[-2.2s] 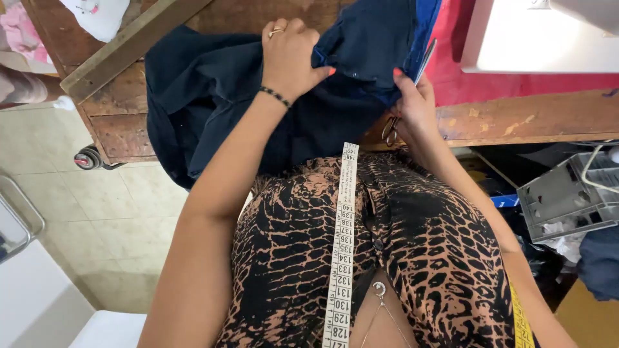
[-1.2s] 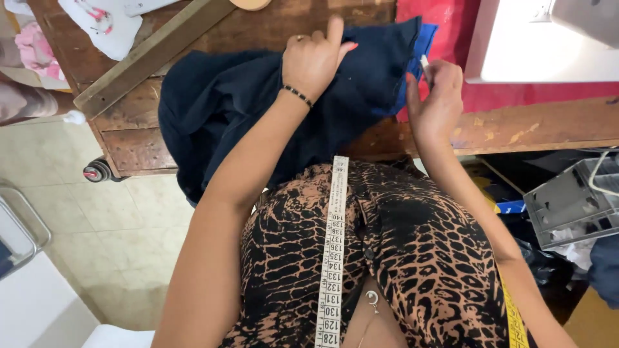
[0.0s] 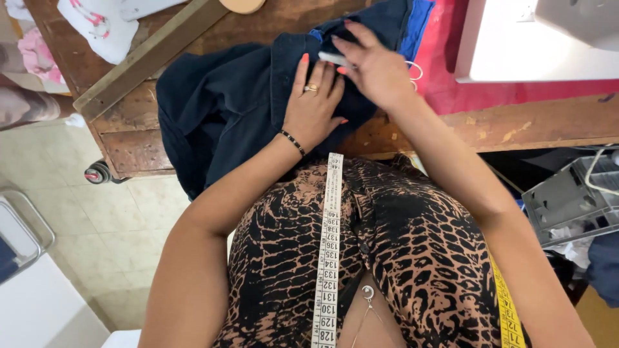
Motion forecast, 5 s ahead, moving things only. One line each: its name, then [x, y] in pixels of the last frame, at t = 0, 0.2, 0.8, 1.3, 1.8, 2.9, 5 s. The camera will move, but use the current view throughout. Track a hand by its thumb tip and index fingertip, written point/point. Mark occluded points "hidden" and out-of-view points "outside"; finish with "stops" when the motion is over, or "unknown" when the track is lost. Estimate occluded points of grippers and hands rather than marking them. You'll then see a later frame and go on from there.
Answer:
navy garment with blue lining: [271, 102] [274, 101] [244, 82] stops
metal scissors: [353, 64] [360, 64] [439, 95] [450, 71] [461, 86] stops
left hand: [342, 123]/[341, 77] [346, 121]/[342, 73] [256, 160]/[222, 125] [259, 154]/[228, 119] [239, 145]/[226, 111] [366, 81]/[363, 89] outside
right hand: [342, 68]/[333, 39] [343, 71]/[352, 25] [439, 108]/[440, 79] [451, 84]/[456, 59] [428, 177]/[429, 176] outside unknown

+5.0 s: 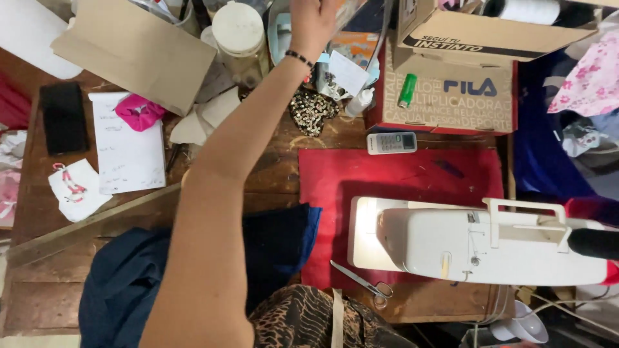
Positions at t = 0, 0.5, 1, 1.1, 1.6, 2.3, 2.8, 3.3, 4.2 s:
metal scissors: [365, 283] [365, 283] [365, 283] [365, 283] [365, 283] [365, 283] [365, 283] [365, 283] [314, 288]
navy iron-on patch sheet: hidden outside outside outside outside outside [478, 329] [488, 312] [219, 329]
clear plastic packet with orange label: [348, 14] [419, 238] [394, 280] [394, 293] [382, 319] [388, 310] [295, 79] hidden hidden
left hand: outside/[324, 7] [377, 243]/[379, 218] [357, 280]/[350, 262] [355, 286]/[355, 269] [349, 323]/[356, 324] [276, 307]/[254, 321] [249, 60]/[240, 81] unknown

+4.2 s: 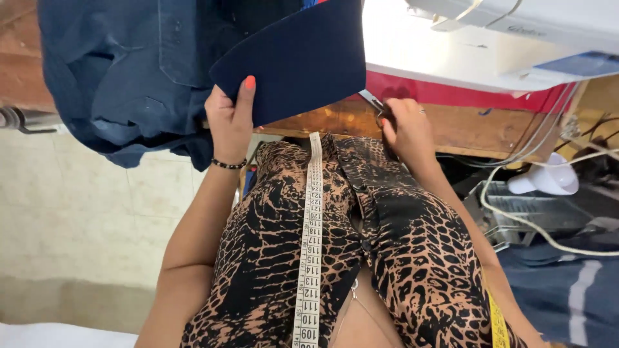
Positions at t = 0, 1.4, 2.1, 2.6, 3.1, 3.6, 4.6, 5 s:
navy garment with blue lining: [155, 68] [155, 68] [155, 68] [239, 66] [259, 79] [275, 85] [238, 105] [238, 105]
metal scissors: [379, 105] [394, 106] [462, 119] stops
navy iron-on patch sheet: [295, 63] [95, 106] [282, 118] [312, 117] [312, 117] [312, 117] [313, 56] [333, 93]
left hand: [250, 77]/[254, 70] [186, 42]/[185, 69] [279, 87]/[310, 46] [308, 81]/[320, 72] [326, 81]/[357, 66] [312, 86]/[363, 65] [323, 88]/[340, 81] [349, 113]/[335, 88]
right hand: [384, 122]/[387, 103] [374, 145]/[387, 133] [363, 107]/[368, 83] [360, 66]/[354, 35] [366, 54]/[387, 9] [383, 77]/outside [369, 53]/[360, 56] [355, 76]/[347, 74]

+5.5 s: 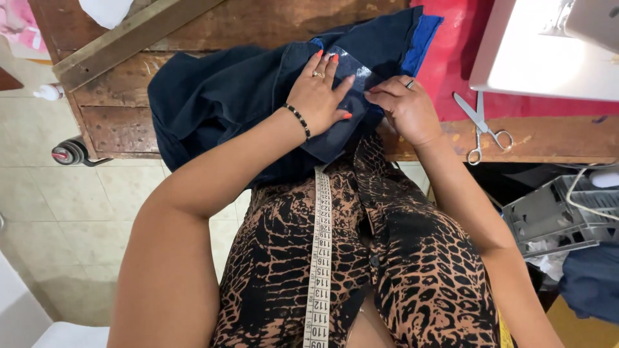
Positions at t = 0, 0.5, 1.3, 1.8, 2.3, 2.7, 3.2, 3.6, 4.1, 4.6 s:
metal scissors: [482, 127] [482, 127] [482, 127] [482, 127] [482, 127] [469, 122] [475, 126] [466, 138] [410, 132] [409, 125]
navy iron-on patch sheet: [340, 102] [338, 106] [334, 124] [328, 132] [328, 132] [335, 99] [365, 94] [380, 92] [391, 109] [376, 113]
left hand: [352, 115]/[354, 78] [354, 113]/[357, 83] [345, 105]/[351, 82] [260, 156]/outside [331, 114]/[336, 78] [328, 108]/[304, 65] [339, 71]/[342, 52] [372, 43]/[366, 36] [396, 54]/[387, 44] [376, 45]/[359, 53]
right hand: [373, 100]/[365, 96] [378, 95]/[372, 78] [364, 111]/[359, 94] outside [420, 128]/[420, 109] [466, 135]/[474, 121] [467, 157]/[487, 137] [459, 173]/[468, 159] [397, 170]/[401, 150] [396, 172]/[398, 150]

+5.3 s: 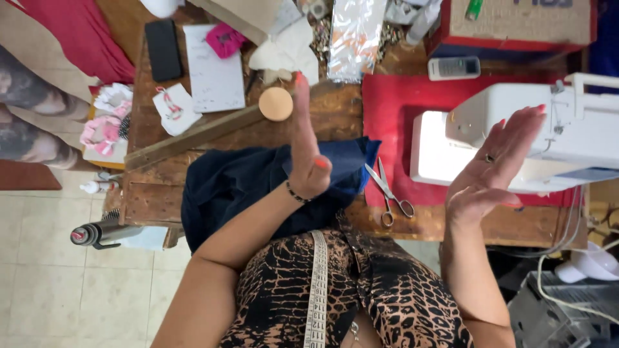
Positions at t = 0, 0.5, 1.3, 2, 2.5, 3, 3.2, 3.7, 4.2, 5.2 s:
navy iron-on patch sheet: [339, 164] [339, 164] [339, 164] [339, 164] [339, 164] [339, 164] [339, 164] [339, 164] [339, 164] [310, 153]
left hand: [326, 163]/[305, 83] [389, 128]/[390, 96] [288, 103]/[324, 84] [353, 146]/[361, 116] [42, 111]/[50, 3] [137, 112]/[122, 56] [365, 126]/[340, 71] [425, 138]/[408, 131] [312, 132]/[311, 113] unknown
right hand: [513, 208]/[532, 116] [411, 157]/[401, 107] [445, 129]/[409, 97] [354, 160]/[354, 130] outside outside/[613, 105] [535, 163]/[533, 108] [298, 126]/[287, 79] [438, 169]/[442, 162] [405, 220]/[411, 210]

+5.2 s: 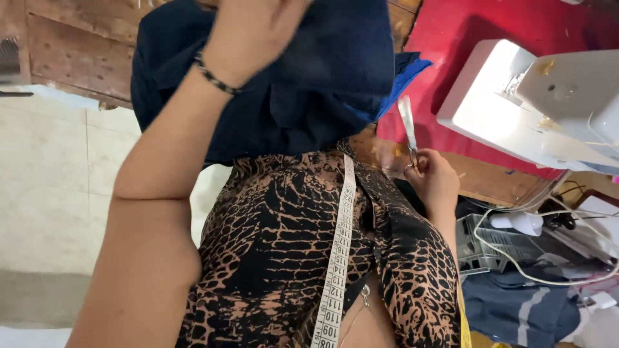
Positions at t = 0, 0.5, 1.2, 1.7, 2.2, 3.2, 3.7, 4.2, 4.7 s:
navy garment with blue lining: [261, 106] [261, 106] [264, 80] [263, 73] [233, 62] stops
metal scissors: [411, 140] [407, 151] [389, 122] [389, 86] [403, 135] [390, 127] [390, 129] [394, 133] [391, 135]
navy iron-on patch sheet: [418, 130] [363, 86] [304, 110] [313, 111] [360, 64] [358, 89] [362, 87] [378, 105] [375, 103]
right hand: [408, 165]/[418, 156] [402, 198]/[383, 159] [377, 150]/[381, 143] [372, 115]/[395, 114] [385, 164]/[385, 148] [372, 172]/[375, 147] [367, 173]/[382, 161] [374, 179]/[381, 158] [367, 174]/[382, 163]

